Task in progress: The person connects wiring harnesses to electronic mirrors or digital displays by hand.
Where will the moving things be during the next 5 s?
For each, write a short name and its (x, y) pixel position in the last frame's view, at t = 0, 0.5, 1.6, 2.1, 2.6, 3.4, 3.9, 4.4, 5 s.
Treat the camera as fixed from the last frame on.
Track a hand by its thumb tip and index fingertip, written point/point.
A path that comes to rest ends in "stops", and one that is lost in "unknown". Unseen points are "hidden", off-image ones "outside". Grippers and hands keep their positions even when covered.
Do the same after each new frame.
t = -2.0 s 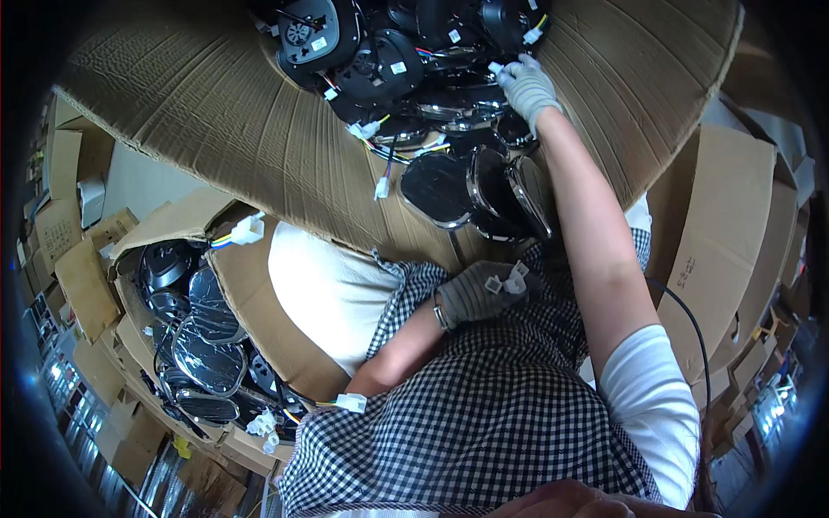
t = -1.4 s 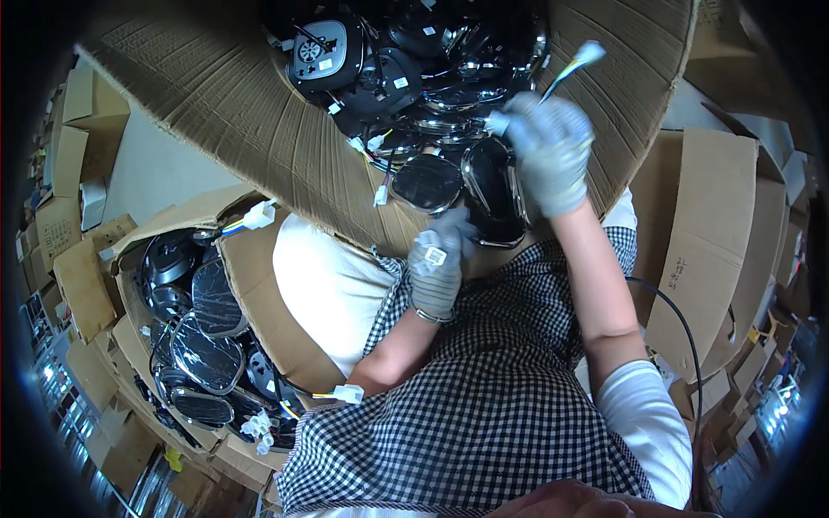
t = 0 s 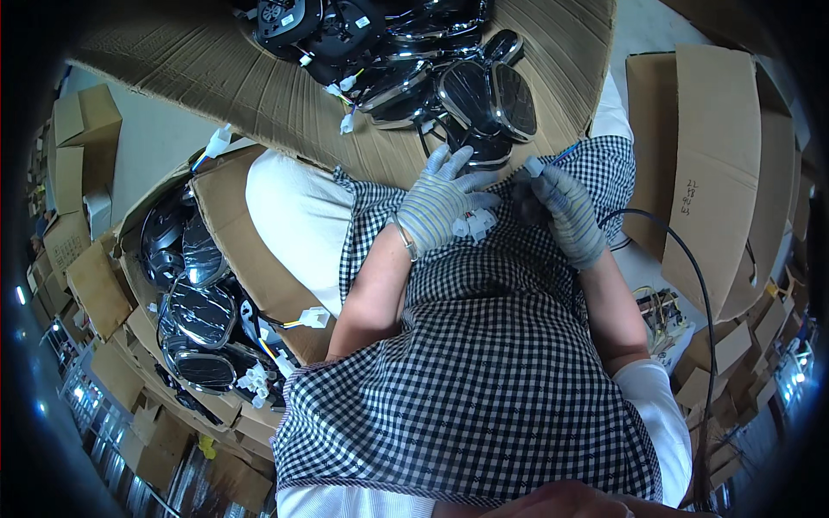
first bunch of black wired displays: (479, 106) (482, 105) (463, 115) (452, 104) (425, 90) (450, 86) (477, 103) stops
white test plug with coloured wires: (534, 167) (502, 193) (528, 189) (498, 111) (470, 54) (475, 181) (551, 180) (513, 202) (539, 223)
left hand: (480, 219)/(492, 204) (487, 192)/(497, 181) (517, 203)/(520, 184) (516, 196)/(517, 188) (491, 146)/(495, 133) (467, 181)/(480, 147) (482, 183)/(486, 173) (483, 197)/(486, 200) (504, 229)/(495, 221)
right hand: (544, 175)/(521, 182) (516, 200)/(517, 204) (536, 190)/(536, 199) (396, 68)/(406, 65) (473, 59)/(471, 50) (488, 193)/(472, 182) (556, 190)/(543, 204) (532, 206)/(536, 209) (540, 226)/(540, 226)

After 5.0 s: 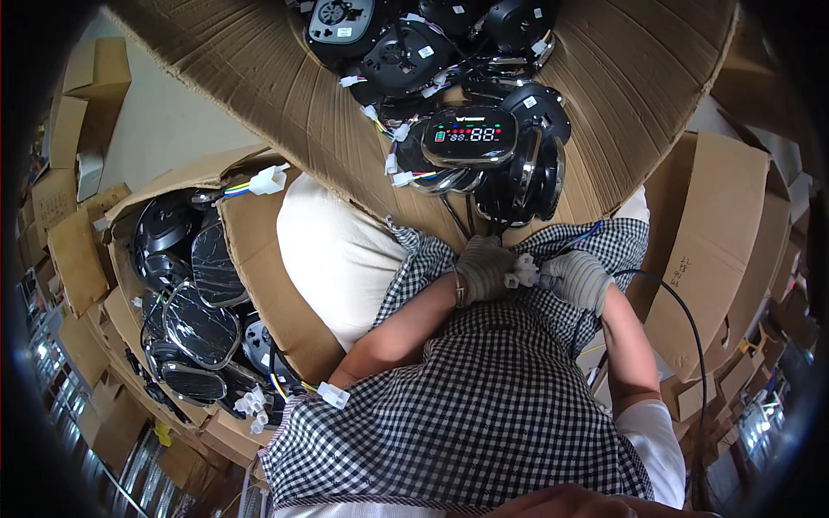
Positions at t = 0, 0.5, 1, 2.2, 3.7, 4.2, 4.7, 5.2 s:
first bunch of black wired displays: (505, 155) (485, 129) (496, 147) (515, 140) (483, 152) (477, 152) (495, 136) (497, 145)
white test plug with coloured wires: (545, 277) (603, 212) (671, 113) (552, 245) (577, 96) (472, 58) (498, 214) (538, 228)
left hand: (511, 277)/(503, 268) (524, 263)/(531, 246) (524, 231)/(531, 212) (502, 234)/(513, 231) (507, 269)/(509, 277) (531, 231)/(532, 222) (488, 182)/(474, 153) (475, 196)/(471, 168)
right hand: (546, 280)/(545, 279) (437, 173)/(434, 152) (656, 118)/(642, 101) (558, 260)/(557, 256) (588, 116)/(567, 118) (479, 65)/(481, 65) (505, 220)/(508, 218) (555, 244)/(530, 246)

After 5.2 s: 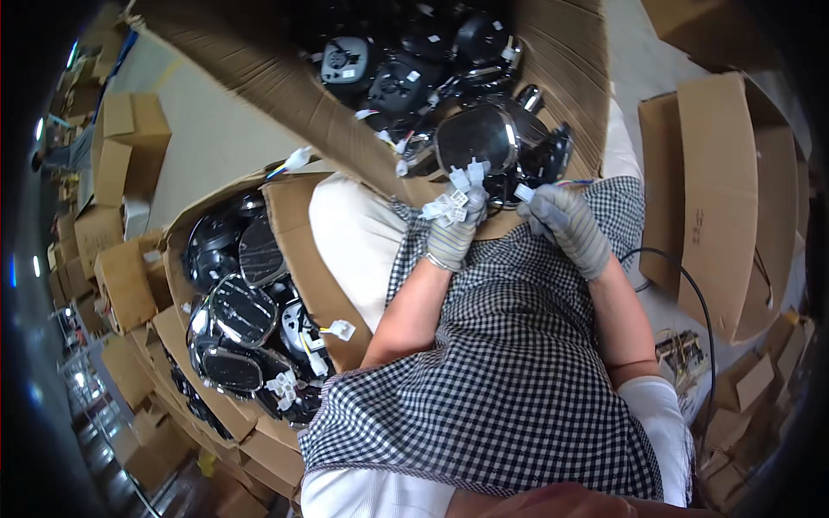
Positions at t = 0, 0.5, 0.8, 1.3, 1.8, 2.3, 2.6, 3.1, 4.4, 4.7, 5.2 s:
first bunch of black wired displays: (490, 142) (491, 147) (497, 149) (502, 153) (519, 196) (501, 158) (487, 147) (495, 150) (500, 161) (487, 133) (337, 226)
white test plug with coloured wires: (525, 194) (533, 214) (541, 227) (542, 222) (463, 77) (492, 84) (500, 178) (504, 216) (508, 229) (554, 186) (568, 193)
left hand: (481, 191)/(471, 165) (512, 228)/(516, 200) (527, 232)/(529, 209) (522, 236)/(538, 212) (535, 282)/(539, 279) (529, 214)/(536, 196) (466, 182)/(472, 170) (480, 186)/(470, 170) (501, 217)/(492, 214) (467, 164)/(468, 163) (126, 443)/(122, 418)
right hand: (538, 201)/(525, 215) (552, 211)/(545, 231) (557, 221)/(550, 235) (557, 219)/(555, 237) (468, 80)/(475, 80) (496, 87)/(499, 87) (508, 177)/(518, 176) (519, 215)/(520, 211) (528, 229)/(527, 214) (574, 196)/(566, 183) (620, 194)/(622, 176)

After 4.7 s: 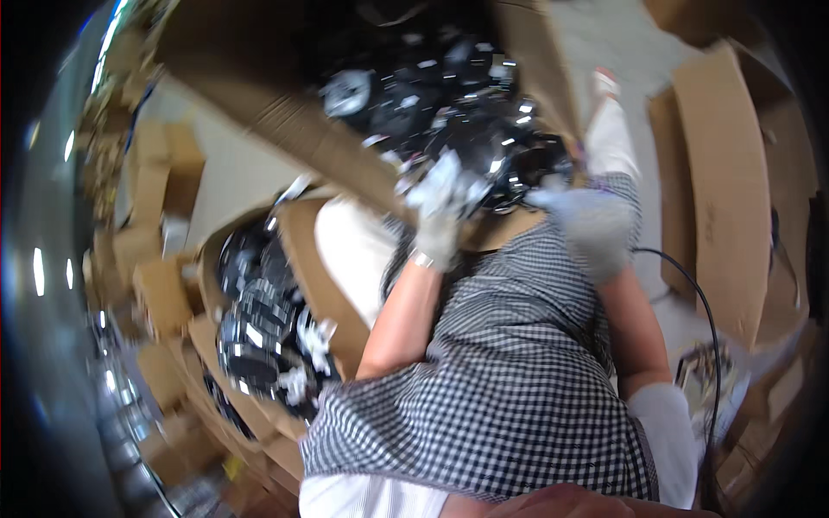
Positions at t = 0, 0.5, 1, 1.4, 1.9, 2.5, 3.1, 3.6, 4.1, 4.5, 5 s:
first bunch of black wired displays: (486, 149) (322, 248) (272, 342) (272, 334) stops
second bunch of black wired displays: hidden hidden (476, 154) (476, 154) (473, 161) (469, 174) (476, 195) (482, 194) (488, 193) (488, 194) (470, 188)
white test plug with coloured wires: (539, 198) (556, 203) (571, 208) (512, 220) (519, 221) (546, 238) (523, 270) (548, 278) (559, 269) (548, 250) (500, 159)
left hand: (456, 184)/(459, 182) (143, 419)/(142, 399) (207, 425)/(197, 471) (421, 193)/(405, 170) (473, 206)/(465, 196) (522, 260)/(527, 243) (512, 278)/(522, 269) (537, 281)/(541, 279) (542, 269)/(545, 276) (533, 262)/(533, 261) (506, 255)/(503, 243)
right hand: (561, 206)/(551, 193) (610, 199)/(611, 179) (574, 215)/(570, 199) (521, 229)/(518, 210) (523, 230)/(521, 216) (550, 250)/(544, 251) (541, 279)/(545, 281) (557, 282)/(565, 285) (557, 274)/(561, 277) (558, 239)/(560, 245) (506, 160)/(507, 173)

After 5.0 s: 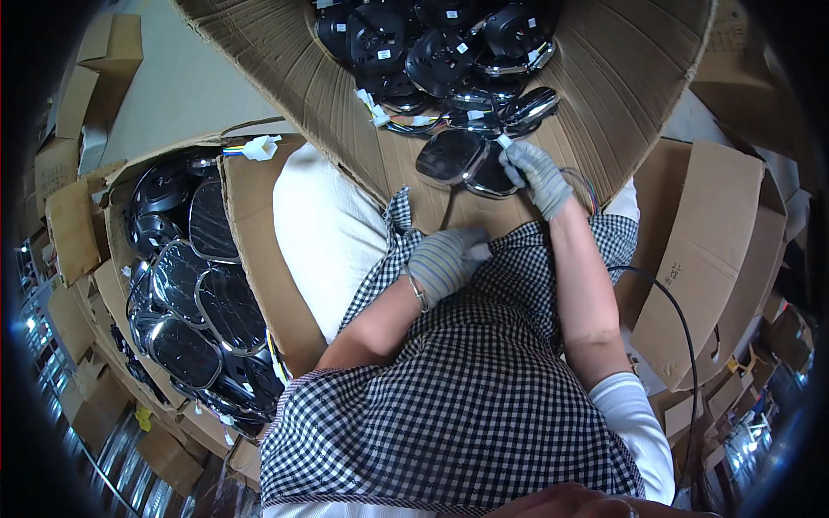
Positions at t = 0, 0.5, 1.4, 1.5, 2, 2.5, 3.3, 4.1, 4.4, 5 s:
second bunch of black wired displays: (452, 157) (473, 155) (477, 164) (476, 166) (493, 175) (434, 180) (491, 152) (485, 159) (487, 159) (472, 169)
white test plug with coloured wires: (505, 142) (521, 260) (512, 269) (511, 269) (529, 130) (531, 155) (533, 210) (509, 241) (508, 239) (440, 107)
left hand: (490, 250)/(483, 232) (515, 268)/(520, 242) (494, 267)/(496, 262) (494, 267)/(495, 262) (509, 274)/(512, 266) (467, 234)/(474, 231) (489, 210)/(493, 204) (492, 240)/(493, 237) (492, 238)/(493, 236) (506, 245)/(515, 235)
right hand: (512, 146)/(507, 160) (550, 269)/(523, 268) (521, 274)/(529, 278) (521, 274)/(531, 277) (527, 131)/(532, 135) (470, 105)/(472, 109) (536, 237)/(526, 231) (517, 247)/(523, 246) (516, 245)/(521, 245) (441, 122)/(444, 118)

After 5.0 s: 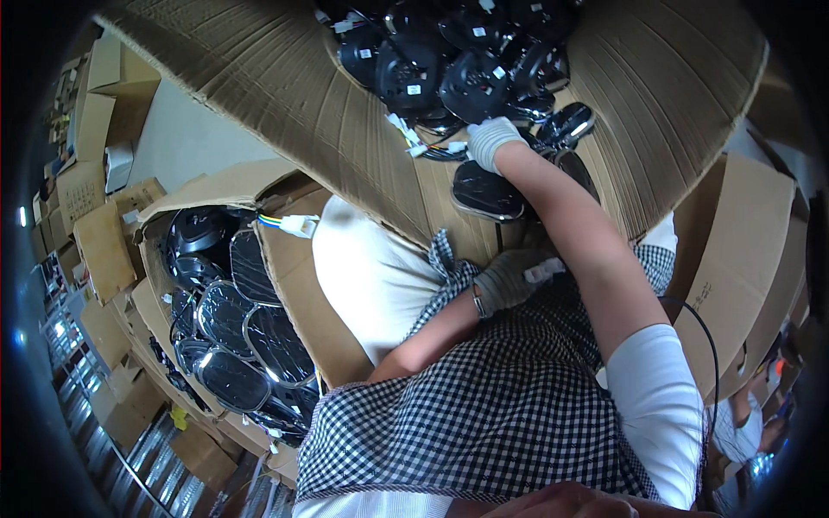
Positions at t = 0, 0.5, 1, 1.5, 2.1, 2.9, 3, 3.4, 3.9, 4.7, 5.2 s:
second bunch of black wired displays: (508, 190) (514, 176) (529, 192) (527, 187) (519, 185) (505, 175) (506, 189) (500, 196) (519, 171) (528, 173) (502, 163)
white test plug with coloured wires: (473, 129) (514, 211) (574, 239) (559, 261) (561, 253) (473, 91) (467, 134) (499, 117) (550, 258) (559, 273) (496, 149)
left hand: (542, 272)/(551, 261) (476, 207)/(489, 191) (520, 230)/(527, 214) (539, 266)/(547, 245) (552, 264)/(558, 242) (542, 258)/(543, 247) (549, 269)/(547, 254) (546, 258)/(544, 247) (545, 254)/(556, 224) (544, 274)/(557, 264) (553, 275)/(566, 269)
right hand: (474, 145)/(478, 140) (523, 213)/(523, 209) (584, 255)/(562, 254) (579, 267)/(569, 280) (581, 246)/(575, 258) (479, 103)/(475, 95) (477, 139)/(474, 131) (509, 132)/(510, 129) (544, 275)/(536, 255) (574, 275)/(566, 286) (507, 178)/(510, 129)

